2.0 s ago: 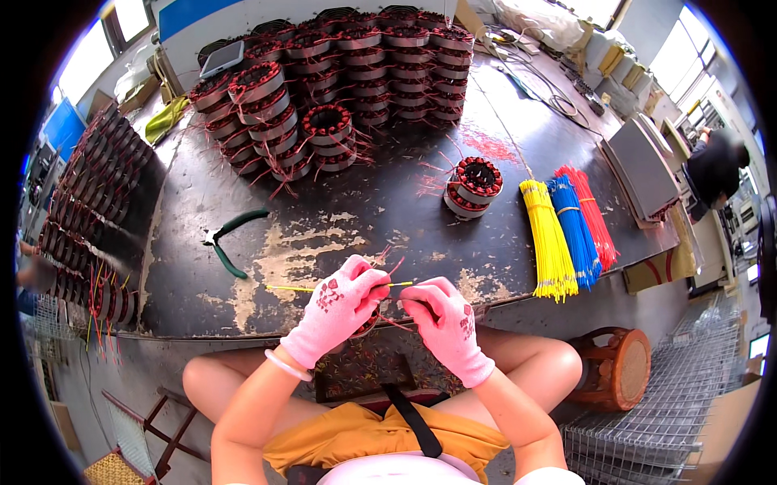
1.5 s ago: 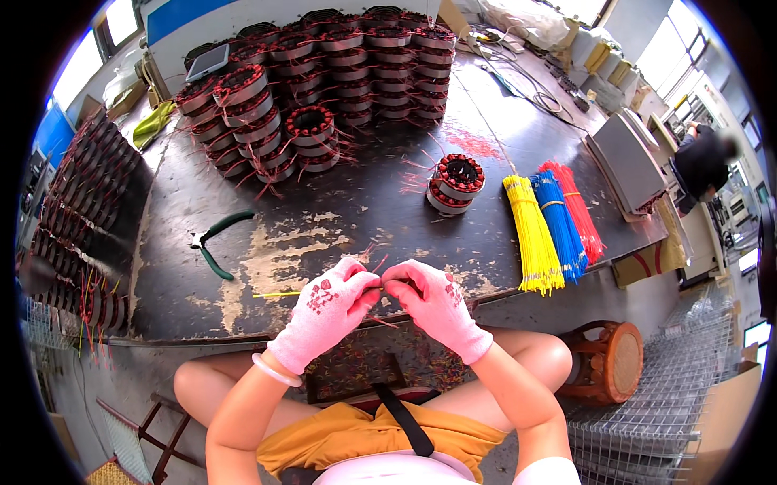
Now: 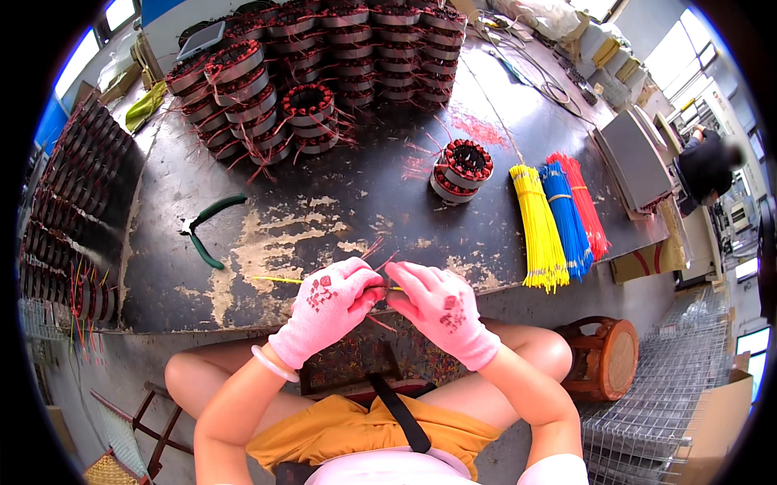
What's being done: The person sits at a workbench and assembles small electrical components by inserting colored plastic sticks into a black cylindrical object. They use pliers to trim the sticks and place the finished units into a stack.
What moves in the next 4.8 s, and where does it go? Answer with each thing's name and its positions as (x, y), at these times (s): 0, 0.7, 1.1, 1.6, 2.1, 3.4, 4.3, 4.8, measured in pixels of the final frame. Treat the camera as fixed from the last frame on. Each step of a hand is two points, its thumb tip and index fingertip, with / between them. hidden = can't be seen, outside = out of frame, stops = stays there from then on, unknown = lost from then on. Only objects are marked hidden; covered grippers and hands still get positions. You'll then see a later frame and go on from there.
yellow plastic stick: (323, 284) (323, 285) (326, 288) (322, 286) (324, 287) (310, 286) (318, 286) (314, 302)
left hand: (373, 293)/(375, 285) (376, 299)/(378, 289) (377, 305)/(384, 298) (376, 302)/(378, 292) (375, 303)/(380, 294) (357, 299)/(367, 287) (344, 277)/(345, 259) (344, 287)/(349, 263)
right hand: (391, 297)/(393, 266) (393, 294)/(398, 288) (403, 301)/(398, 312) (389, 289)/(387, 303) (394, 297)/(388, 310) (378, 294)/(389, 300) (572, 272)/(562, 287) (604, 291)/(590, 307)

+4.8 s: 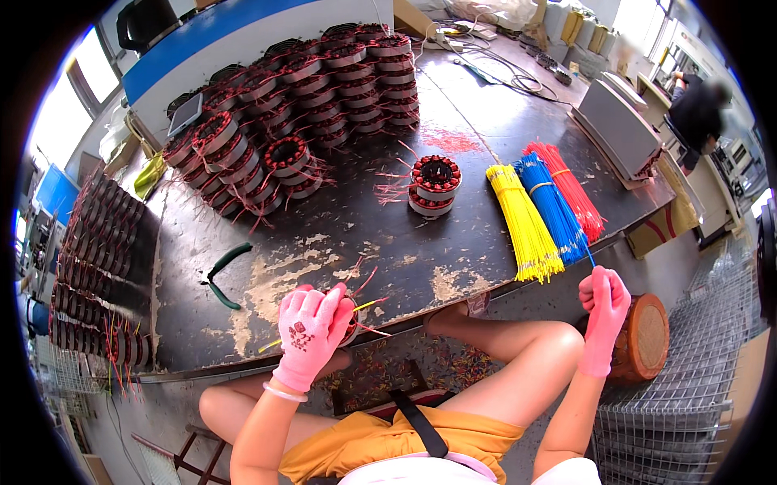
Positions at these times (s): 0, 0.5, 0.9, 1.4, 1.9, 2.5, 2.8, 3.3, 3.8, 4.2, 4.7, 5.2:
blue plastic stick: (585, 247) (294, 312) (322, 315) (318, 318) (305, 321) (319, 318) stops
left hand: (343, 308)/(342, 286) (315, 308)/(323, 289) (348, 296)/(350, 271) (357, 301)/(358, 290) (360, 303)/(360, 292) (375, 307)/(371, 299) (374, 308)/(371, 300) (375, 310)/(373, 301) (375, 309)/(372, 301) (373, 311)/(371, 304) stops
right hand: (598, 267)/(587, 287) (373, 303)/(371, 295) (372, 294)/(375, 289) (380, 304)/(381, 297) (378, 293)/(374, 286) (382, 292)/(382, 279) (390, 309)/(379, 283) (389, 305)/(388, 293) (389, 304)/(385, 283) (392, 308)/(392, 300) (426, 326)/(441, 314) (392, 318)/(391, 320)

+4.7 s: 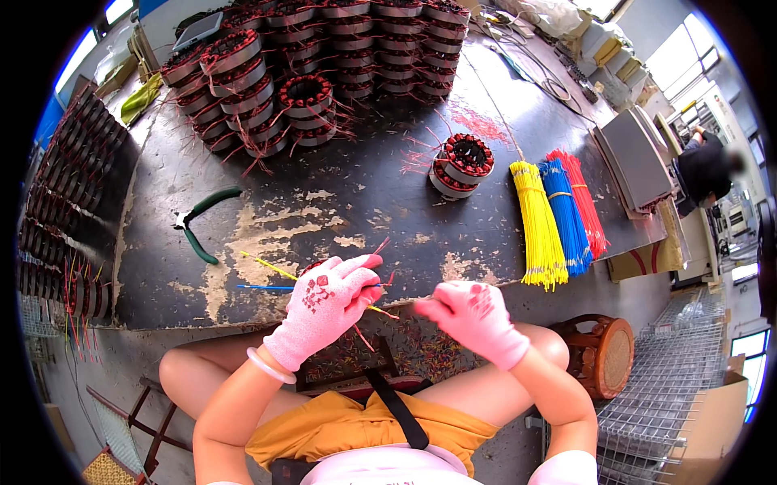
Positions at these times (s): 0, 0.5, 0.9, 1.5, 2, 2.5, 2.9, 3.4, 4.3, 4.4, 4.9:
red plastic stick: hidden hidden hidden hidden hidden hidden hidden hidden (595, 221) (609, 232) (304, 298)
left hand: (374, 293)/(372, 285) (369, 294)/(372, 286) (370, 292)/(372, 285) (368, 294)/(368, 284) (355, 270)/(369, 248) (336, 270)/(349, 247) (332, 269)/(343, 248) (334, 269)/(345, 247) (339, 269)/(348, 247) (347, 271)/(355, 248) (411, 315)/(444, 296)
right hand: (423, 312)/(439, 302) (391, 300)/(388, 300) (389, 275)/(383, 289) (405, 285)/(414, 280) (372, 281)/(390, 287) (603, 246)/(606, 252) (592, 227)/(593, 231) (590, 227)/(592, 229) (611, 251)/(609, 254) (628, 262)/(628, 265) (443, 326)/(458, 312)

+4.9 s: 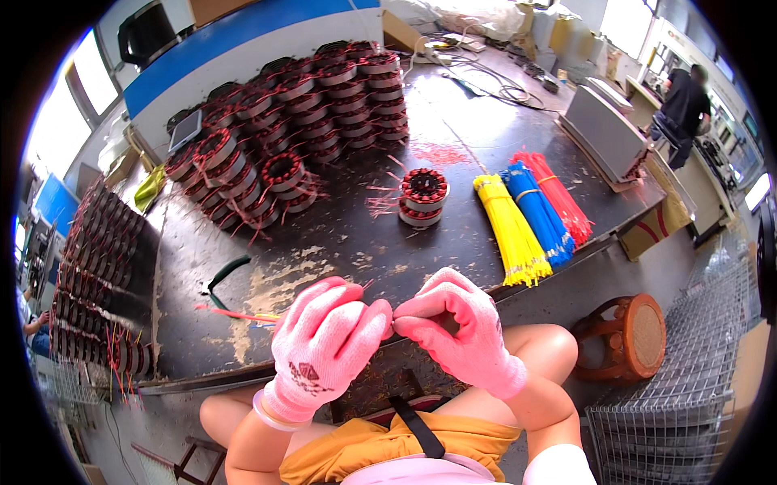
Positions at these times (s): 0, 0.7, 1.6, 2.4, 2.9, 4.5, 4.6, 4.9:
red plastic stick: (285, 320) (301, 321) (301, 319) (319, 319) (312, 321) stops
left hand: (372, 326)/(385, 304) (330, 304)/(336, 277) (346, 314)/(347, 305) (357, 319)/(355, 311) stops
right hand: (397, 330)/(403, 315) (372, 307)/(380, 302) (370, 304)/(365, 299) (375, 311)/(366, 282) (368, 311)/(372, 324) (376, 309)/(374, 298) stops

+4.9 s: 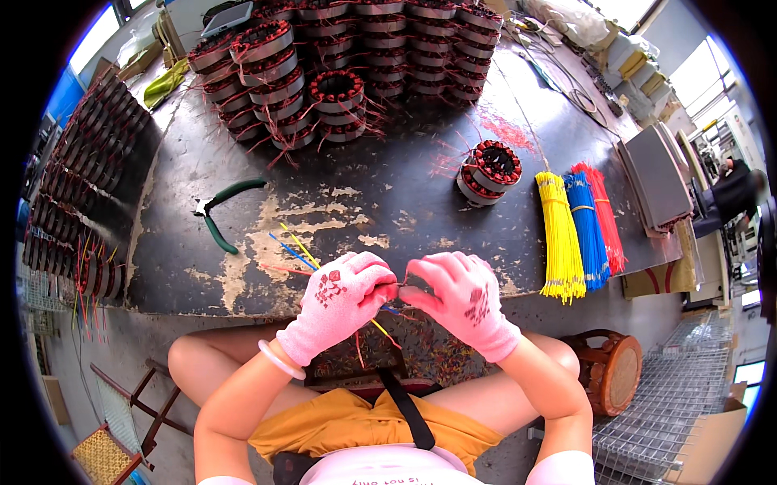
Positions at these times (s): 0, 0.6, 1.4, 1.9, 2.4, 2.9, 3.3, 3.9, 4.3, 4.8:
round motor stator with red windings: hidden hidden hidden (353, 295) (373, 294) (395, 301) (356, 283) (336, 264) (339, 264) (331, 260)
yellow plastic stick: (339, 286) (339, 286) (339, 286) (339, 285) (358, 273) (370, 264) (339, 259) (321, 246) (324, 246) (319, 254)
blue plastic stick: (329, 275) (329, 275) (329, 275) (335, 276) (339, 262) (353, 255) (337, 255) (326, 247) (328, 244) (318, 247)
red plastic stick: (329, 276) (330, 276) (327, 278) (323, 278) (338, 298) (361, 301) (329, 281) (324, 256) (324, 259) (317, 257)
green-handled cutting pliers: (217, 211) (217, 211) (217, 211) (217, 211) (217, 211) (216, 210) (398, 242) (418, 292) (415, 283) (425, 283)
left hand: (386, 291)/(387, 281) (388, 291)/(391, 282) (385, 290)/(387, 279) (354, 340)/(373, 264) (384, 327)/(383, 257) (401, 319)/(391, 260) (373, 313)/(368, 241) (341, 301)/(357, 229) (343, 302)/(359, 230) (343, 294)/(338, 220)
right hand: (407, 287)/(413, 266) (408, 293)/(408, 281) (399, 282)/(412, 284) (391, 276)/(409, 282) (347, 225)/(374, 207) (236, 229)/(262, 192) (432, 256)/(395, 247) (424, 295)/(407, 312) (421, 282)/(406, 303) (436, 283)/(414, 302)

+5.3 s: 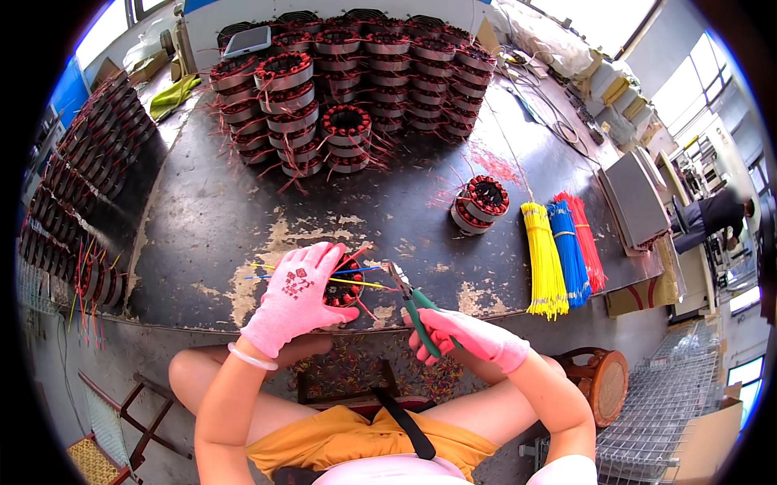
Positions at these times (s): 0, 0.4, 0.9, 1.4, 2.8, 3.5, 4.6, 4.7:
round motor stator with red windings: (339, 283) (339, 283) (332, 279) (330, 281) (306, 272) (192, 304) (198, 294) (183, 301)
yellow plastic stick: (321, 278) (324, 276) (310, 280) (310, 282) (290, 282) (183, 308) (187, 303) (175, 313)
blue plastic stick: (314, 274) (319, 273) (305, 280) (305, 281) (299, 268) (186, 295) (187, 300) (176, 308)
red plastic stick: (323, 280) (324, 279) (312, 299) (312, 300) (300, 302) (181, 317) (187, 309) (173, 316)
green-handled cutting pliers: (415, 306) (416, 296) (407, 304) (404, 296) (395, 319) (222, 228) stops
left hand: (347, 314)/(340, 246) (346, 316)/(339, 247) (346, 309)/(314, 245) (343, 309)/(322, 243) (327, 293)/(284, 246) (208, 320)/(171, 277) (220, 309)/(181, 272) (208, 317)/(168, 278)
right hand: (422, 310)/(408, 324) (423, 299)/(409, 315) (413, 305)/(400, 325) (411, 296)/(399, 314) (408, 300)/(392, 334) (240, 262)/(256, 216) (355, 267)/(345, 236) (353, 278)/(341, 247)

